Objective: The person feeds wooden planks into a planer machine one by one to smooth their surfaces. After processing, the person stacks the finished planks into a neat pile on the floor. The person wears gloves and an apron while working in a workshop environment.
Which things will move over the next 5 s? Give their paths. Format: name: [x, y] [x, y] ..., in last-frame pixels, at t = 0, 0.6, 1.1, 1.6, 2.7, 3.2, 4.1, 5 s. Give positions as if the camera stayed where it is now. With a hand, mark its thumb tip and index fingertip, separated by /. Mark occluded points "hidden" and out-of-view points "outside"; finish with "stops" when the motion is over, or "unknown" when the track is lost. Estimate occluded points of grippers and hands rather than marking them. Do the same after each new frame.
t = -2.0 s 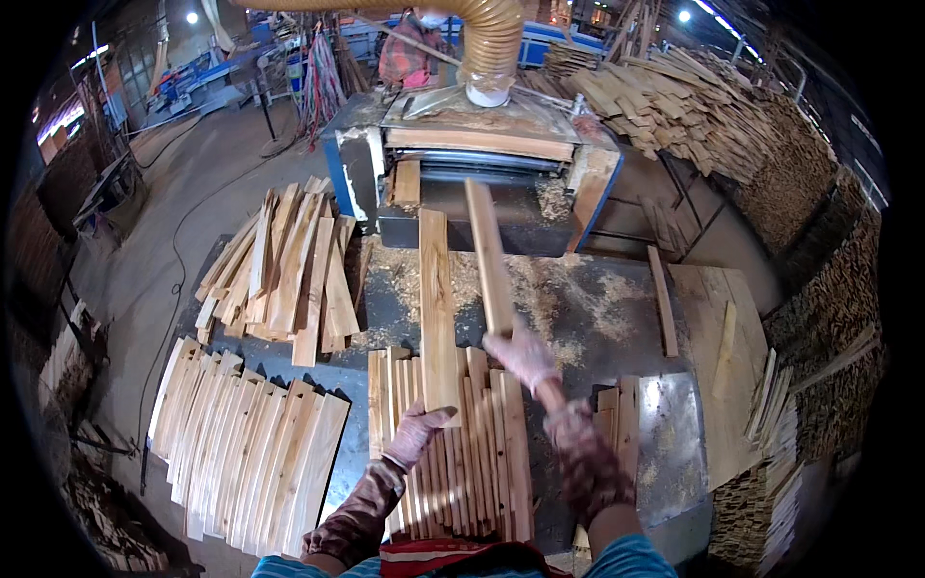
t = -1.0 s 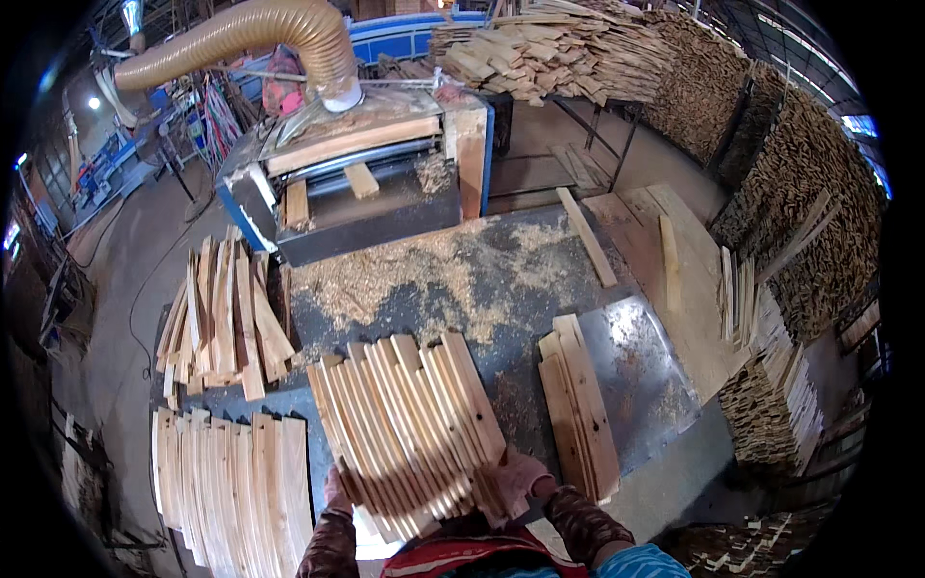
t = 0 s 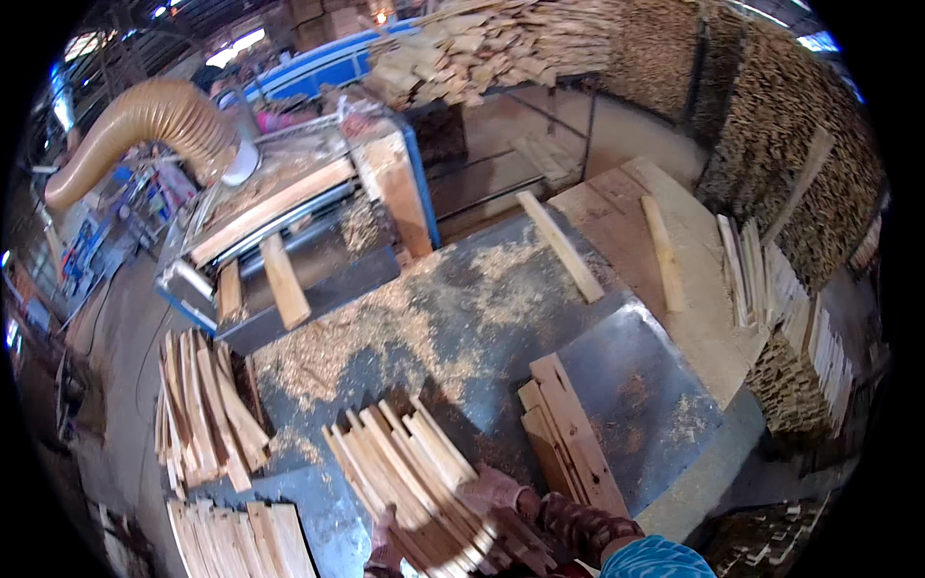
bundle of planed planks: [419, 491] [364, 471] [430, 540] [634, 562] hidden hidden hidden hidden
left hand: [384, 513]/[384, 503] [344, 541]/[329, 508] [438, 570]/[436, 534] outside/[558, 571] unknown
right hand: [452, 494]/[465, 470] [449, 546]/[474, 492] outside outside unknown

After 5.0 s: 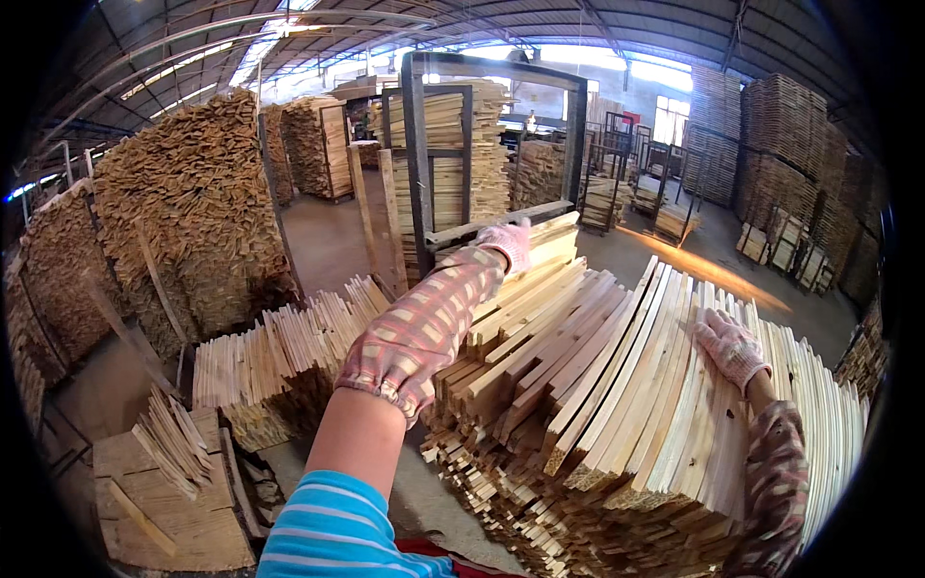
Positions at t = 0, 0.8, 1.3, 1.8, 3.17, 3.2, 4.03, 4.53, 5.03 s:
small bunch of wooden planks: [517, 257] [597, 320] [597, 325] [595, 319] hidden hidden hidden hidden hidden
left hand: [526, 266]/[518, 224] [623, 319]/[605, 280] [635, 330]/[617, 274] [634, 304]/[616, 248] [762, 313]/[770, 256] [781, 343]/[796, 284] unknown
right hand: [703, 334]/[707, 326] [706, 335]/[713, 323] [706, 331]/[712, 323] [705, 379]/[720, 357] outside outside unknown

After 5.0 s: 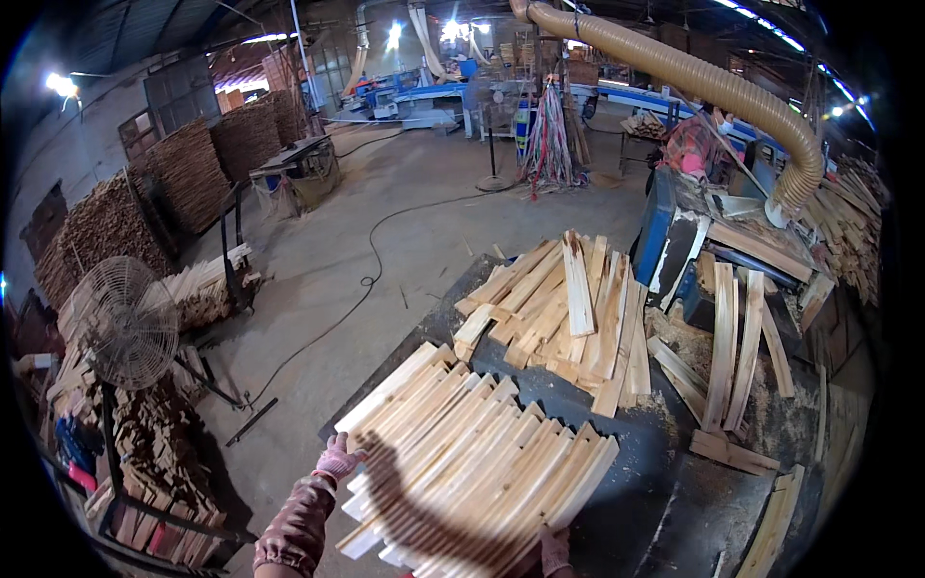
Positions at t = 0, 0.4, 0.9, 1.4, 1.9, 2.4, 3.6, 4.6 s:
large bundle of planed planks: [470, 465] [477, 452] [479, 454] [485, 477] [499, 490] [516, 500] [517, 498] [459, 554]
left hand: [371, 451]/[348, 430] [393, 402]/[377, 396] [391, 409]/[386, 415] [405, 448]/[404, 443] [436, 447]/[413, 431] [448, 475]/[434, 470] [412, 441]/[409, 446] unknown
right hand: [545, 525]/[556, 524] [558, 534]/[563, 527] [579, 542]/[557, 530] [566, 527]/[573, 521] [575, 533]/[585, 529] [610, 529]/[609, 532] [605, 528]/[616, 519] outside

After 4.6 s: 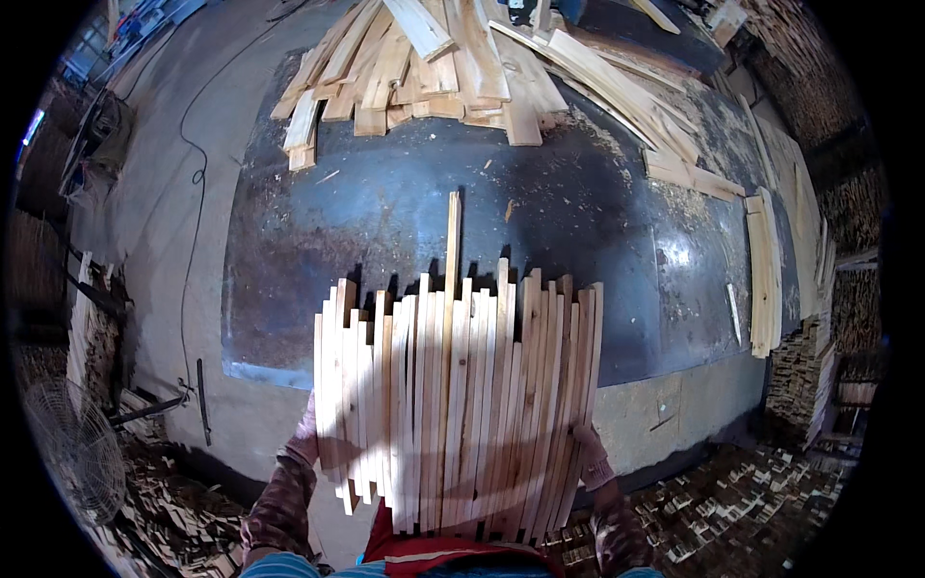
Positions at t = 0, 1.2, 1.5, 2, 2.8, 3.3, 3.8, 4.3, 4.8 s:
large bundle of planed planks: [455, 405] [383, 345] [253, 496] outside hidden hidden hidden hidden hidden
right hand: [581, 425]/[571, 414] [618, 287]/[596, 269] [418, 406]/[378, 354] outside unknown

